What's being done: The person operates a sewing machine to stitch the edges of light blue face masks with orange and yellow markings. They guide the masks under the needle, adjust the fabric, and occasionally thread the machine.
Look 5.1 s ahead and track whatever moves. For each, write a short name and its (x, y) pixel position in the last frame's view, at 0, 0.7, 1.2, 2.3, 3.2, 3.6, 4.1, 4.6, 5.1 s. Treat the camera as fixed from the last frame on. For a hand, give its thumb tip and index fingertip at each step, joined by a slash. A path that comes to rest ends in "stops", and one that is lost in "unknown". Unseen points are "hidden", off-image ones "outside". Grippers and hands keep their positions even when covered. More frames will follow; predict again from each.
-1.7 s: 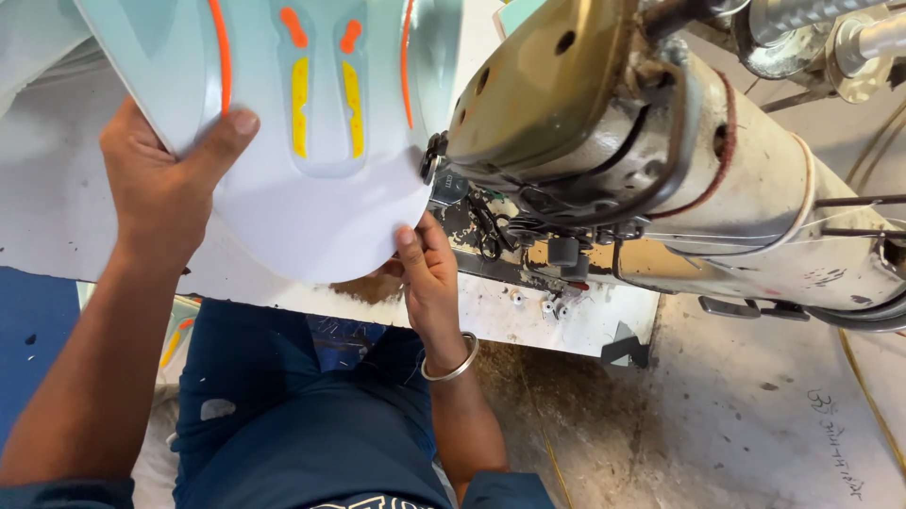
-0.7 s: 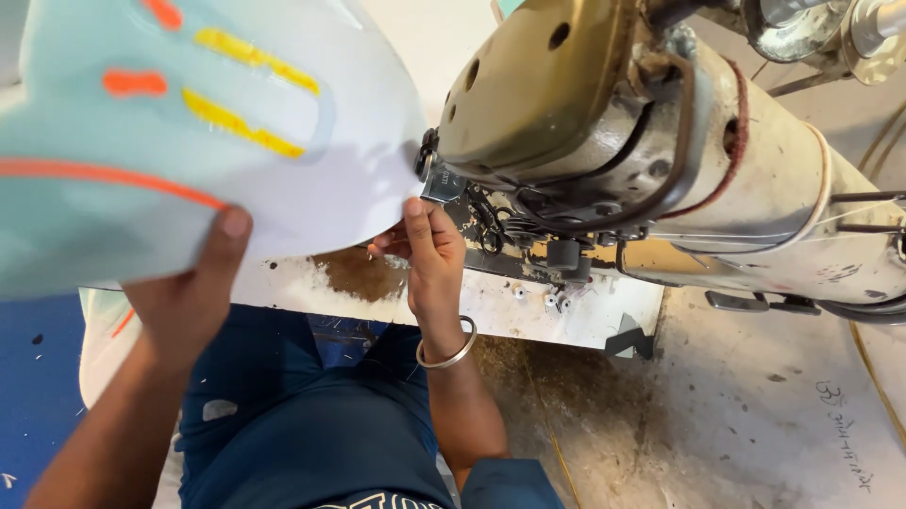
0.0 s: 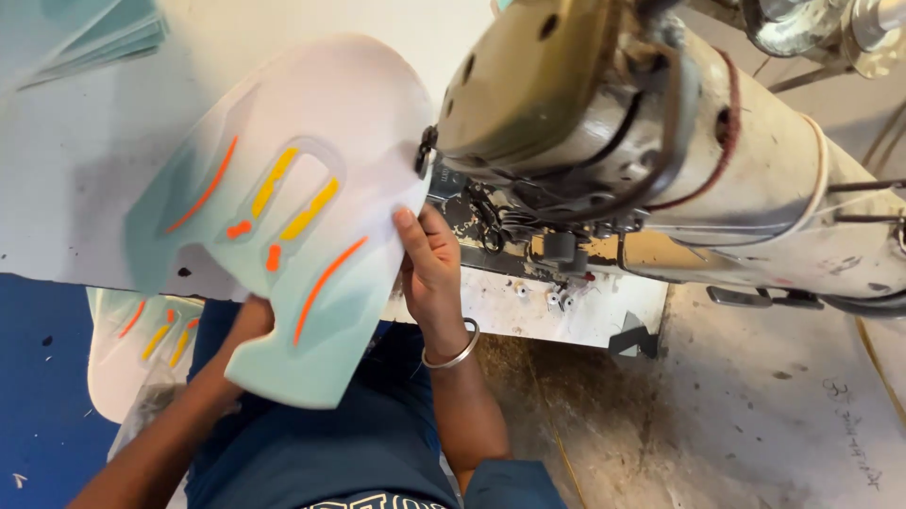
light blue and white fabric piece with orange and yellow markings: (287, 205) (319, 107) (334, 61) (338, 64) (338, 64) (338, 64) (338, 64) (367, 43) hidden
light blue and white fabric piece with orange and yellow markings: hidden hidden hidden outside (321, 327) (309, 321) (300, 308) (289, 302) (289, 283)
left hand: (289, 297)/(297, 285) (330, 251)/(328, 206) (359, 177)/(348, 121) outside (396, 253)/(388, 193) (385, 224)/(387, 188) (389, 214)/(394, 184) (385, 218)/(392, 188) (256, 266)/(172, 235)
right hand: (409, 214)/(389, 201) (416, 214)/(391, 196) (425, 207)/(394, 206) (360, 275)/(349, 273) (426, 254)/(406, 260) (507, 267)/(506, 268) (689, 312)/(700, 326) (441, 100)/(424, 90) (384, 301)/(384, 269)

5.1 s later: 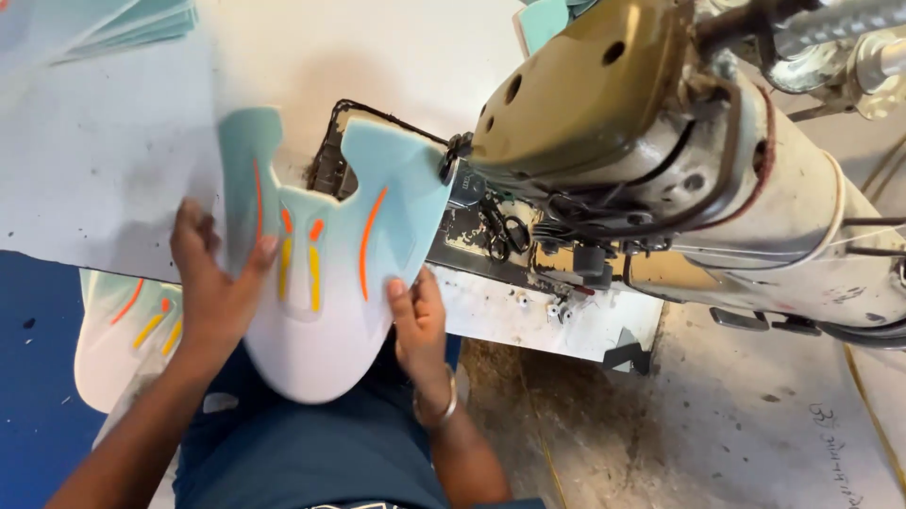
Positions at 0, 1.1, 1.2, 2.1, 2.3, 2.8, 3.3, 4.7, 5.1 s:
light blue and white fabric piece with orange and yellow markings: (302, 262) (329, 117) (335, 107) (264, 124) (246, 154) (306, 190) (321, 143) (345, 58) (345, 58)
left hand: (270, 243)/(188, 207) (257, 147)/(242, 115) (258, 127)/(245, 91) (270, 230)/(265, 226) (292, 270)/(286, 252) (250, 310)/(270, 303) (341, 293)/(333, 241) unknown
right hand: (395, 285)/(395, 254) (415, 232)/(403, 201) (414, 230)/(399, 203) (435, 217)/(406, 227) (430, 217)/(401, 225) (415, 222)/(395, 203) (421, 224)/(400, 202) (403, 263)/(383, 265) (330, 270)/(321, 252)

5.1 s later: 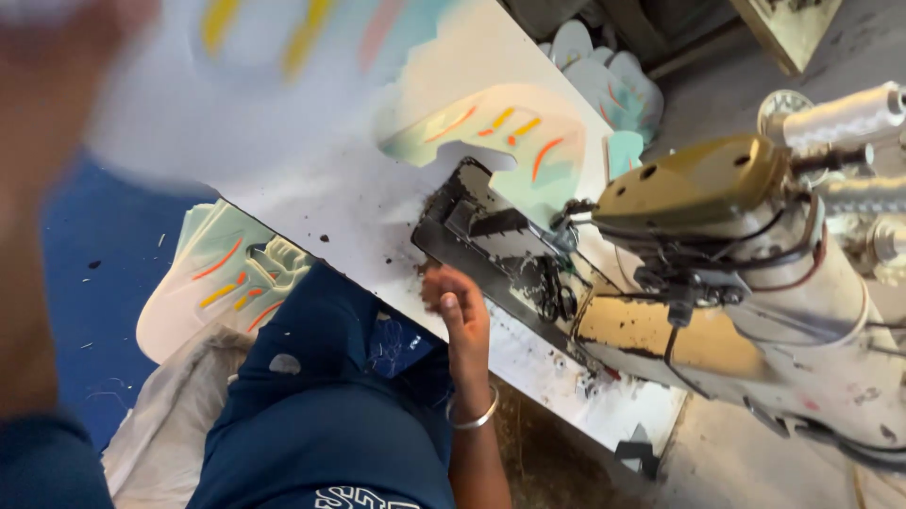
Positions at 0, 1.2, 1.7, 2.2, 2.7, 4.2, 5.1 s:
light blue and white fabric piece with orange and yellow markings: (262, 54) (440, 302) (443, 295) (439, 285) (439, 289) (402, 261) (430, 237)
left hand: (111, 99)/(67, 40) (515, 250)/(528, 226) (517, 254)/(531, 236) (517, 248)/(533, 231) (513, 240)/(526, 227) (363, 253)/(359, 230) (395, 232)/(390, 207)
right hand: (449, 289)/(438, 274) (710, 418)/(721, 421) (567, 272)/(578, 267) (553, 265)/(547, 264) (520, 241)/(512, 239) (478, 312)/(480, 286) (490, 301)/(490, 274)

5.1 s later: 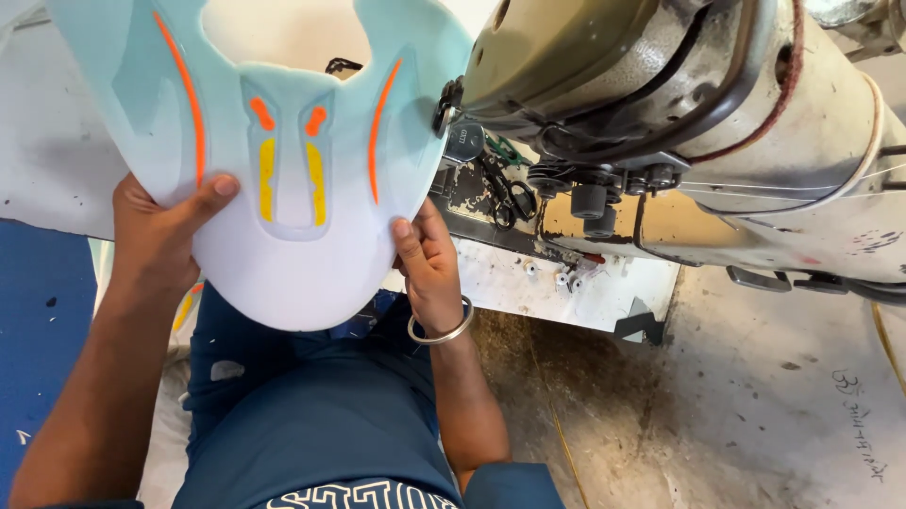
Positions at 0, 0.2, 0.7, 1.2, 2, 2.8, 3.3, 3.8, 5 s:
light blue and white fabric piece with orange and yellow markings: (290, 173) (296, 165) (308, 105) (330, 74) (242, 91) (296, 158) (319, 76) (331, 46) (336, 16)
left hand: (233, 183)/(217, 153) (235, 176)/(220, 145) (231, 111)/(212, 71) (240, 71)/(227, 38) (233, 199)/(208, 174) (231, 268)/(267, 262) (333, 212)/(321, 186) (364, 147)/(347, 93) outside
right hand: (401, 223)/(398, 186) (406, 217)/(401, 182) (406, 207)/(401, 171) (421, 190)/(403, 174) (429, 178)/(406, 193) (411, 189)/(392, 166) (412, 190)/(393, 169) (415, 186)/(387, 180) (354, 250)/(343, 241)

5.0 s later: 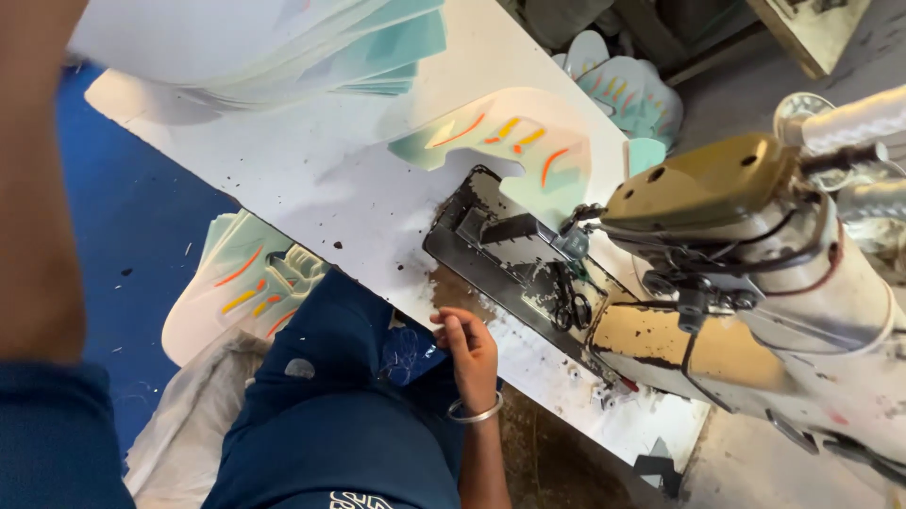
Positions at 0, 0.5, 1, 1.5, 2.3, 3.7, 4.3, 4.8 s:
light blue and white fabric piece with orange and yellow markings: (510, 141) (510, 141) (510, 141) (510, 141) (600, 170) hidden hidden hidden
light blue and white fabric piece with orange and yellow markings: (226, 31) (402, 307) (433, 337) (439, 328) (429, 331) (442, 305) (457, 317) (462, 303)
left hand: (111, 28)/outside (374, 320)/(340, 274) (521, 297)/(537, 257) (524, 276)/(534, 254) (530, 284)/(545, 261) (545, 259)/(556, 239) (547, 263)/(558, 244) (655, 150)/(630, 204)
right hand: (456, 321)/(445, 311) (515, 332)/(511, 316) (520, 325)/(514, 301) (711, 448)/(740, 461) (593, 208)/(624, 189) (751, 470)/(750, 449) outside outside/(896, 490)

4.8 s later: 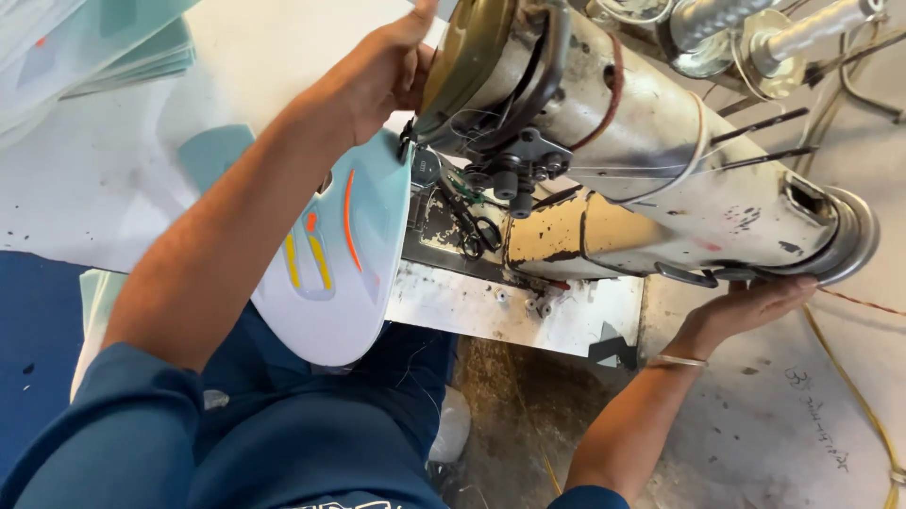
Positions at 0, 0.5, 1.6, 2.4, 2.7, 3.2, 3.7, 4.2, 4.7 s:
light blue and white fabric piece with orange and yellow markings: (309, 254) (308, 258) (222, 242) stops
black-handled scissors: (471, 226) (471, 226) (471, 226) (471, 226) (471, 226) (471, 226) (467, 215) (425, 317) (437, 299)
white sewing thread: (474, 124) (474, 124) (459, 143) (401, 197) (399, 233) (412, 248) (380, 238) (336, 234) (320, 219)
left hand: (422, 1)/(440, 78) (396, 153)/(336, 96) (370, 154)/(373, 128) (345, 250)/(368, 244) (343, 289)/(360, 284) (381, 304)/(388, 273) (340, 289)/(342, 278) (329, 259)/(329, 248) (311, 245)/(319, 237)
right hand: (809, 288)/(819, 257) (810, 285)/(812, 254) (412, 167)/(423, 160) (424, 168)/(438, 156) (472, 185)/(470, 196) (394, 311)/(385, 303) (477, 241)/(485, 226) (429, 334)/(440, 321) (432, 325)/(453, 316)

